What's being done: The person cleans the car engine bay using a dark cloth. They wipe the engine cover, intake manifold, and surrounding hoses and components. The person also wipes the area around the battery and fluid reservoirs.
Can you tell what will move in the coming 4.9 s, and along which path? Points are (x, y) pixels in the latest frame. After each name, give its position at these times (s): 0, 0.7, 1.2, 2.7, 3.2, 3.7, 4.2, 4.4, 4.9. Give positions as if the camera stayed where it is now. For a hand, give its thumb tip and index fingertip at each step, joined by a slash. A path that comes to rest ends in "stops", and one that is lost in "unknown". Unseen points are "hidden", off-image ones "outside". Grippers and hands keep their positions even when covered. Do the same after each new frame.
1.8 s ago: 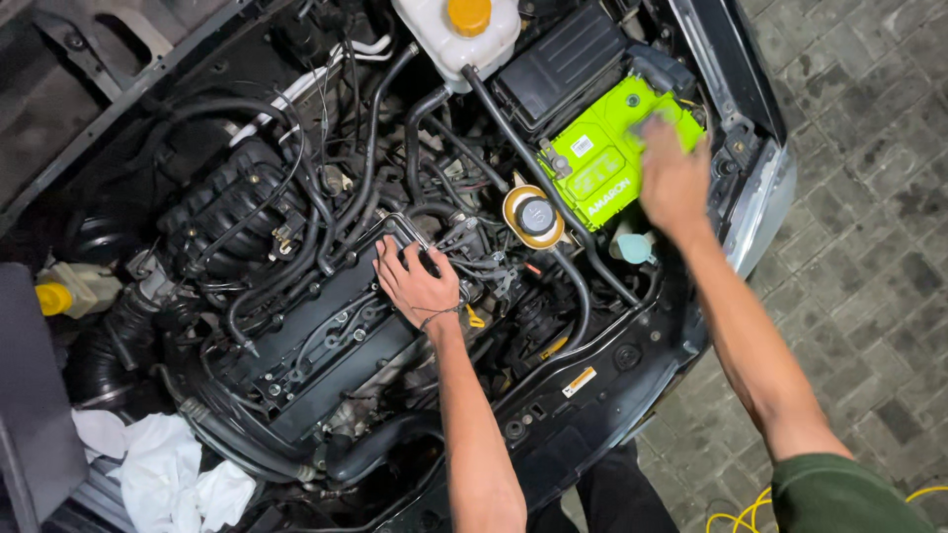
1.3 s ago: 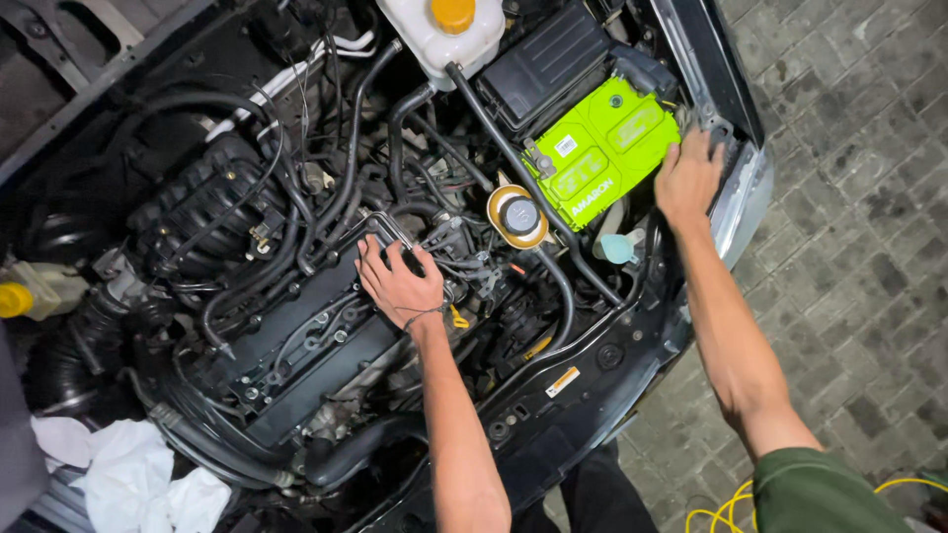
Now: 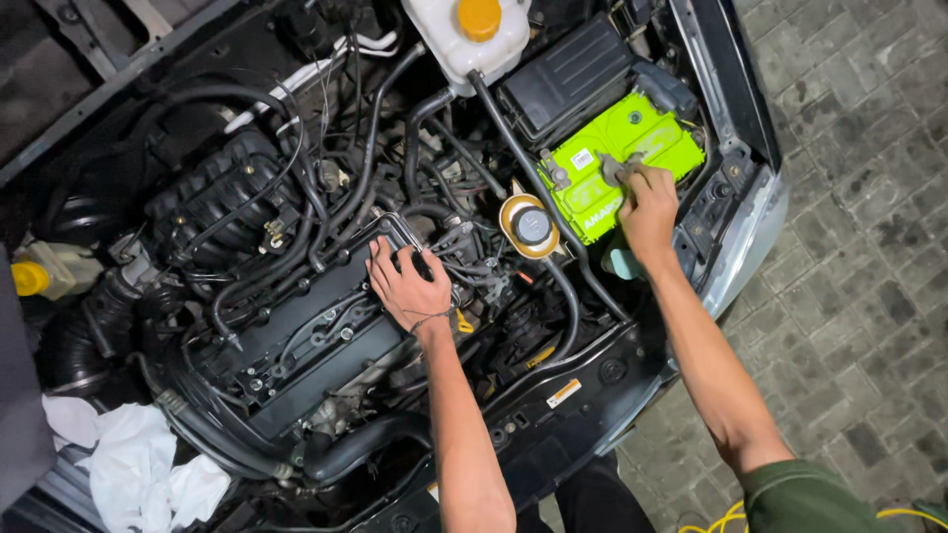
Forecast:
dark grey cloth: (618, 169) (557, 69) (539, 92) (525, 68) (531, 98) (561, 117) (590, 67) (585, 71) (597, 43)
right hand: (635, 197)/(615, 183) (558, 105)/(546, 99) (525, 136)/(514, 104) (513, 121)/(505, 109) (523, 149)/(530, 151) (570, 131)/(570, 114) (600, 76)/(621, 72) (590, 87)/(612, 84) (607, 41)/(620, 24)

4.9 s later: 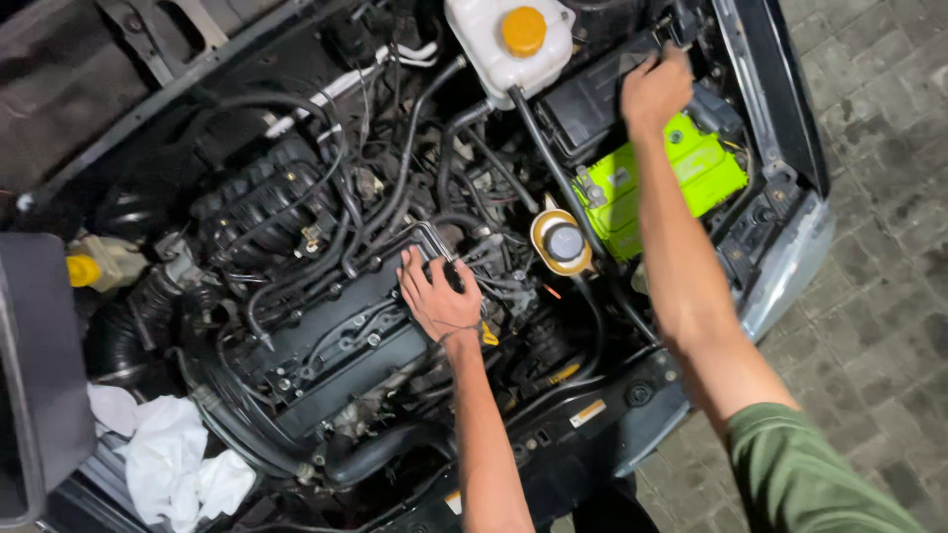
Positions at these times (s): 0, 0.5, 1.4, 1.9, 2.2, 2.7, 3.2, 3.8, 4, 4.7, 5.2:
dark grey cloth: (643, 58) (659, 58) (649, 79) (589, 125) (594, 33) (549, 73) (558, 47) outside outside (482, 18) (482, 16)
right hand: (653, 56)/(668, 39) (658, 50)/(688, 49) (632, 96)/(669, 75) (587, 131)/(599, 128) (571, 46)/(576, 38) (518, 82)/(528, 98) (563, 42)/(563, 48) outside outside (489, 97)/(477, 85) (453, 55)/(447, 27)

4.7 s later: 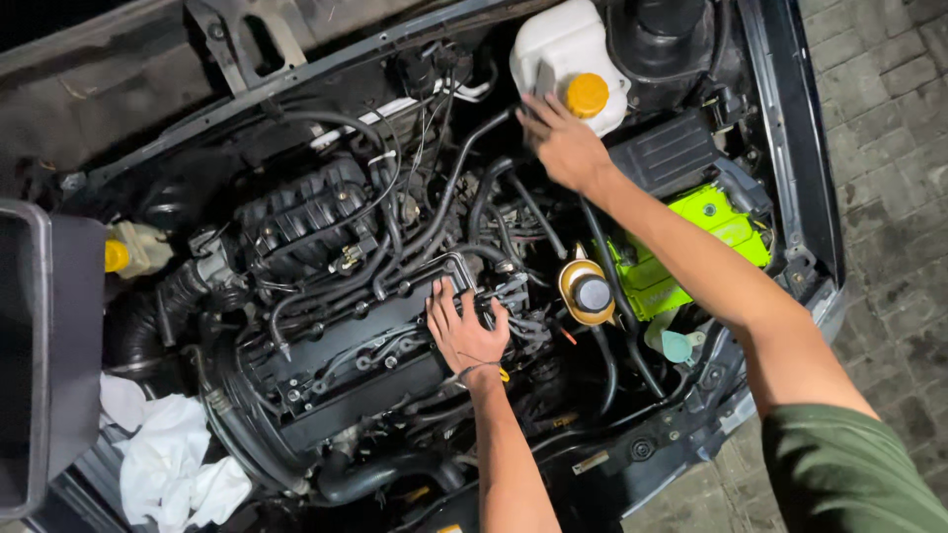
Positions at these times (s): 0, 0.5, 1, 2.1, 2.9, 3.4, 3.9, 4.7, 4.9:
dark grey cloth: (542, 83) (543, 82) (544, 80) (552, 83) (539, 60) (522, 137) (518, 135) (510, 129) (510, 163)
right hand: (538, 154)/(527, 141) (508, 111)/(505, 84) (521, 149)/(517, 117) (563, 89)/(558, 66) (546, 79)/(539, 62) (527, 165)/(523, 150) (534, 194)/(518, 164) (499, 179)/(504, 147) (518, 178)/(516, 173)

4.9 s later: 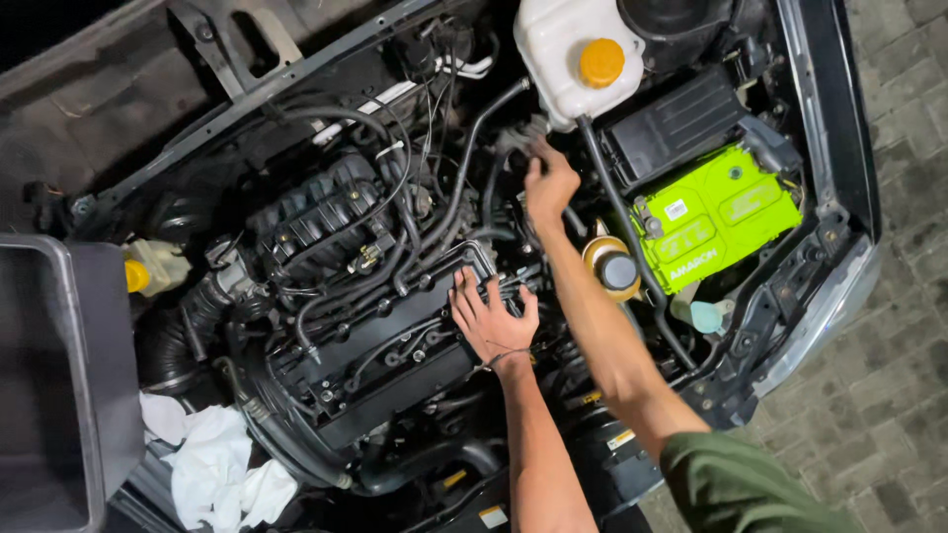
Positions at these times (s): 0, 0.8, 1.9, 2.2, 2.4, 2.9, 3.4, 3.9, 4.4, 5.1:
dark grey cloth: (524, 139) (511, 158) (491, 214) (490, 159) (481, 173) (515, 200) (495, 184) (494, 235) (531, 152) (568, 179)
right hand: (534, 155)/(532, 149) (527, 139)/(524, 143) (490, 216)/(493, 212) (504, 181)/(486, 160) (501, 212)/(477, 186) (510, 206)/(510, 197) (481, 196)/(495, 186) (487, 218)/(500, 213) (531, 158)/(533, 167) (560, 201)/(570, 183)

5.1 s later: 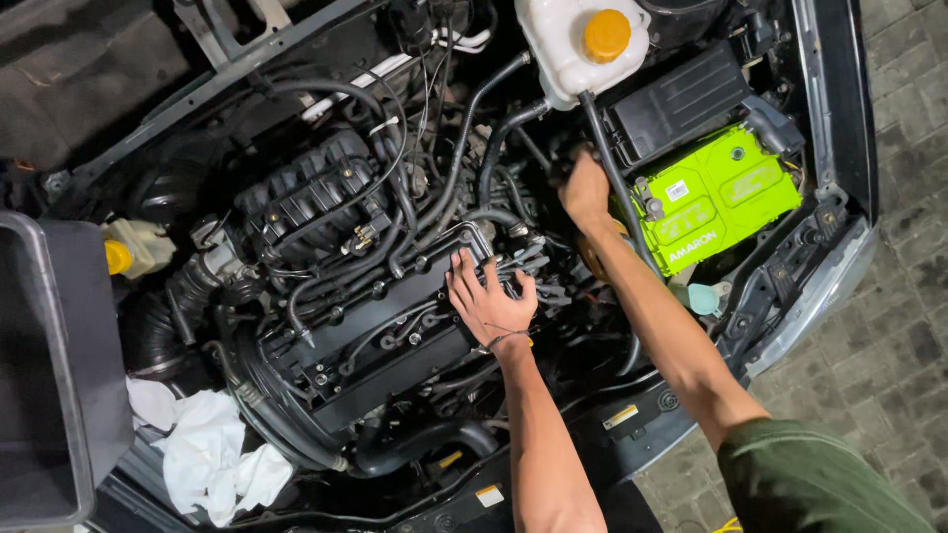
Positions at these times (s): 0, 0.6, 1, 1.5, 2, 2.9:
dark grey cloth: (569, 161) (519, 132) (557, 165) (530, 138) (562, 174) hidden
right hand: (561, 183)/(571, 165) (525, 151)/(518, 129) (560, 195)/(563, 161) (517, 127)/(521, 145) (561, 187)/(571, 181) (569, 164)/(569, 148)

